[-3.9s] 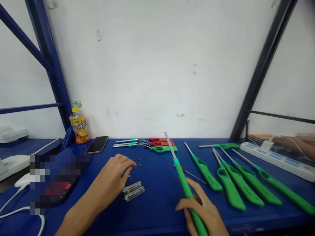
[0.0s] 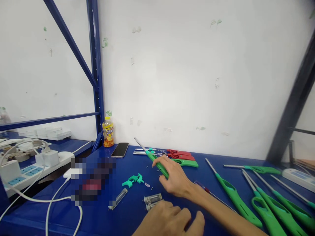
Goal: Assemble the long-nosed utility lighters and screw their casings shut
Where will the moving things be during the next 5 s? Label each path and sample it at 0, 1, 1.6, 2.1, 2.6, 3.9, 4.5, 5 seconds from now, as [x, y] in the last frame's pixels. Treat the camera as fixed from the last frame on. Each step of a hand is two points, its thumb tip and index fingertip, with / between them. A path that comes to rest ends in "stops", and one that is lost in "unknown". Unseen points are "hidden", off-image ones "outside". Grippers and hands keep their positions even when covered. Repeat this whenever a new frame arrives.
green long-nosed utility lighter: [157, 163] [158, 164] [197, 193] [193, 202] [196, 207] stops
small purple-handled screwdriver: [209, 191] [209, 191] [209, 191] [209, 191] [203, 187] [229, 199] stops
left hand: [186, 213]/[196, 219] [185, 214]/[193, 223] [154, 175]/[159, 173] [151, 180]/[152, 184] [149, 181]/[149, 187] [192, 212]/[201, 218] [193, 213]/[201, 216] [194, 213]/[203, 215]
right hand: [164, 178]/[153, 168] [164, 179]/[153, 168] [215, 215]/[190, 197] [201, 215]/[192, 203] [206, 194]/[197, 182] [228, 196]/[230, 180] [227, 198]/[230, 181] [229, 194]/[231, 177]

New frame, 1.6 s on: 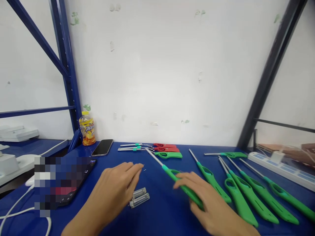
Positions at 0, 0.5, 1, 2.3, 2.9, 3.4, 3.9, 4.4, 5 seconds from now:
green long-nosed utility lighter: [179, 182] [175, 191] [178, 196] [178, 196] [178, 196] [178, 196] [178, 196] [176, 191] [176, 191]
small purple-handled screwdriver: [189, 179] [189, 179] [185, 176] [204, 186] [203, 186] [204, 185] [205, 184] [211, 190] [210, 192]
left hand: [137, 171]/[143, 168] [135, 175]/[136, 179] [134, 177]/[134, 183] [174, 201]/[182, 205] [175, 202]/[182, 204] [176, 202]/[184, 202] [178, 203]/[184, 200] [193, 214]/[202, 206] [193, 220]/[202, 217]
right hand: [194, 200]/[173, 187] [182, 202]/[175, 192] [188, 182]/[181, 172] [205, 182]/[207, 167] [204, 184]/[207, 169] [206, 181]/[208, 165] [206, 181]/[207, 164] [205, 187]/[199, 169] [204, 190]/[197, 171]

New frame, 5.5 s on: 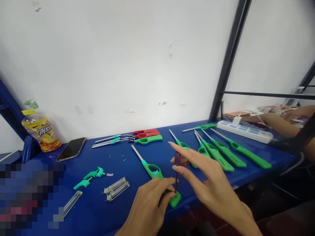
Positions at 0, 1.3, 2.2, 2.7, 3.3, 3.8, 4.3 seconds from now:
green long-nosed utility lighter: [156, 174] [156, 174] [146, 173] stops
small purple-handled screwdriver: [177, 168] [176, 171] [161, 178] [160, 179] [161, 180] [159, 181] [162, 177]
left hand: [171, 190]/[179, 185] [172, 196]/[179, 196] [157, 202]/[164, 195] stops
right hand: [179, 165]/[170, 142] [176, 169]/[167, 152] [165, 175]/[154, 156] [160, 173]/[150, 165] [159, 178]/[150, 168] [162, 176]/[150, 167] [158, 179]/[154, 167]

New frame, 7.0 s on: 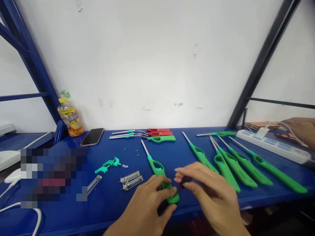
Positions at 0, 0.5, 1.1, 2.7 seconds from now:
green long-nosed utility lighter: [158, 170] [158, 169] [158, 169] [173, 171]
small purple-handled screwdriver: [183, 183] [191, 161] [175, 160] [175, 160]
left hand: [173, 203]/[180, 197] [170, 203]/[179, 194] [167, 200]/[177, 192] [177, 199]/[170, 164]
right hand: [185, 177]/[175, 171] [195, 162]/[194, 164] [172, 175]/[165, 178] [178, 171]/[169, 161]

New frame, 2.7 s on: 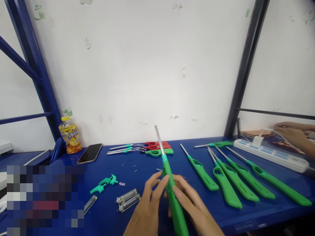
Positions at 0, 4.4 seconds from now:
green long-nosed utility lighter: [170, 187] [223, 161]
left hand: [177, 220]/[167, 179] [181, 227]/[177, 185]
right hand: [175, 186]/[167, 176] [218, 165]/[218, 156]

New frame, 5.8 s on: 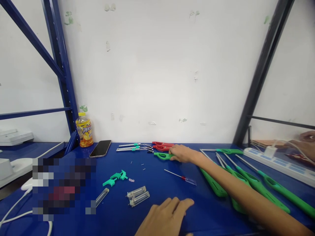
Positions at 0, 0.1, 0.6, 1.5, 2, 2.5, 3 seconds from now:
green lighter casing half: [166, 157] [166, 158] [169, 189] [179, 187] [180, 191] [180, 192] [180, 197]
green lighter casing half: [166, 156] [166, 157] [169, 186] [179, 184] [180, 188] [179, 188] [178, 189]
left hand: outside/[193, 202] outside/[193, 202] outside/[190, 224] [171, 212]/[182, 200] [171, 213]/[182, 204] [171, 212]/[182, 210] [172, 215]/[182, 210]
right hand: [170, 160]/[168, 154] [171, 161]/[169, 155] [176, 192]/[173, 185] [184, 188]/[183, 189] [185, 193]/[186, 196] [185, 196]/[189, 198] [186, 197]/[188, 199]

